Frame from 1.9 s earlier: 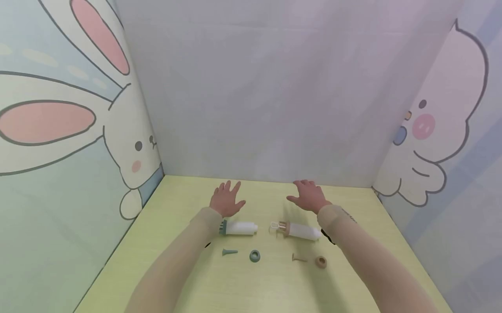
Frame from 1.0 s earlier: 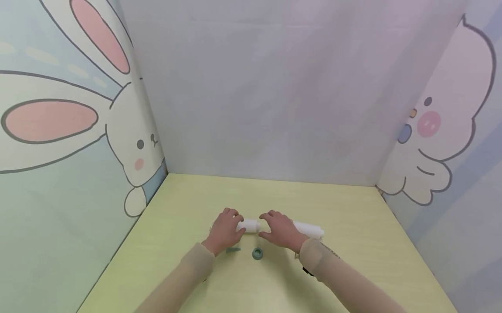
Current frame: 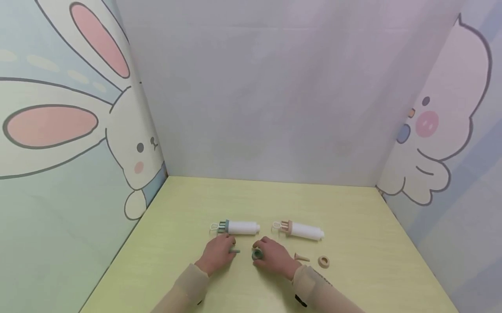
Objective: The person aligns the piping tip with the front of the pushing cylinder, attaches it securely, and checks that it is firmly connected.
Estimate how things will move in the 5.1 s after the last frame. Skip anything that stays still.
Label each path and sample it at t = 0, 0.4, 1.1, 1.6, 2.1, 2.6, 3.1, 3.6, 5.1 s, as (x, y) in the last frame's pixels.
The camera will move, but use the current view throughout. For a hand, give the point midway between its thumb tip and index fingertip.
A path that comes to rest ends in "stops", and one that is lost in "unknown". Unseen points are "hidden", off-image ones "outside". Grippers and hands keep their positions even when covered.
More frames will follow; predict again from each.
teal piping tip: (235, 251) (235, 252) (238, 246) (244, 244) (247, 241) (251, 240) (254, 241) (259, 239) (262, 238)
teal coupler ring: (257, 254) (258, 254) (258, 252) (257, 246) (256, 243) (256, 242) (257, 241) stops
left hand: (233, 253) (233, 257) (239, 252) (242, 248) (247, 245) (251, 245) (254, 246) (255, 244) (255, 241)
right hand: (253, 260) (253, 260) (256, 257) (256, 251) (255, 247) (254, 247) (255, 245) stops

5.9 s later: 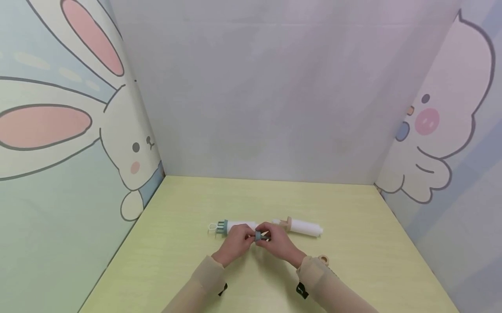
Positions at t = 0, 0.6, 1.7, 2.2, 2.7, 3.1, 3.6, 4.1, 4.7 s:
white piping cylinder with teal plunger end: (233, 224) (233, 224) (233, 224) (238, 228) (239, 226) (241, 224) stops
teal piping tip: (263, 237) (265, 239) (269, 240) (270, 237) (273, 233) (275, 230) stops
teal coupler ring: (258, 237) (259, 239) (262, 239) (263, 237) (266, 233) (269, 229) stops
left hand: (257, 242) (257, 241) (242, 230) (242, 231) (242, 228) (246, 227) (249, 228) stops
right hand: (254, 240) (256, 243) (259, 242) (260, 240) (263, 237) (267, 230) stops

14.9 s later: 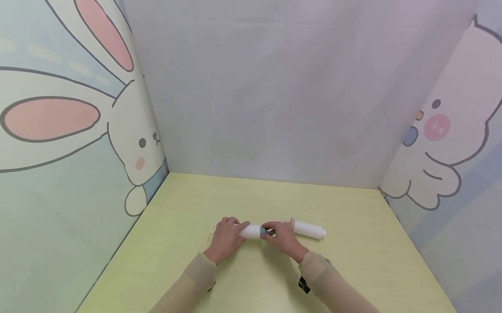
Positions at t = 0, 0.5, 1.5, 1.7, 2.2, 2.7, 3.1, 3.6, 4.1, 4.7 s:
tan piping tip: (303, 258) (303, 258) (303, 258) (303, 258) (303, 258) (303, 258) (303, 258) (303, 258) (303, 257) (297, 250)
tan coupler ring: hidden (326, 262) (326, 262) (326, 262) (326, 262) (326, 262) (326, 262) (325, 261) (323, 260) (321, 251)
left hand: (247, 235) (244, 236) (248, 237) (249, 235) (275, 239) (299, 251) (301, 258) (301, 260) (299, 260) (294, 253)
right hand: (261, 235) (259, 237) (264, 237) (267, 235) (286, 228) (306, 242) (319, 260) (321, 266) (321, 264) (320, 254)

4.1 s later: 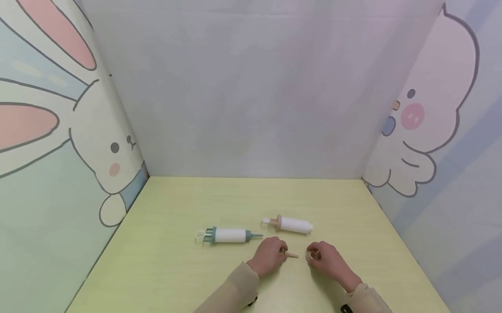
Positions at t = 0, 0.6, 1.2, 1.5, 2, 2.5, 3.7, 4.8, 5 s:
tan piping tip: (291, 255) (285, 248) (280, 236) (281, 232) (280, 231) (283, 233) (287, 234) (305, 240) (306, 241)
tan coupler ring: (311, 256) (308, 247) (298, 236) (293, 232) (284, 233) (281, 233) (283, 233) (298, 238) (298, 239)
left hand: (288, 257) (282, 252) (278, 237) (279, 234) (280, 235) (282, 233) (284, 238) (290, 226) (294, 226)
right hand: (310, 260) (308, 250) (298, 238) (292, 235) (283, 236) (279, 235) (280, 236) (297, 241) (297, 242)

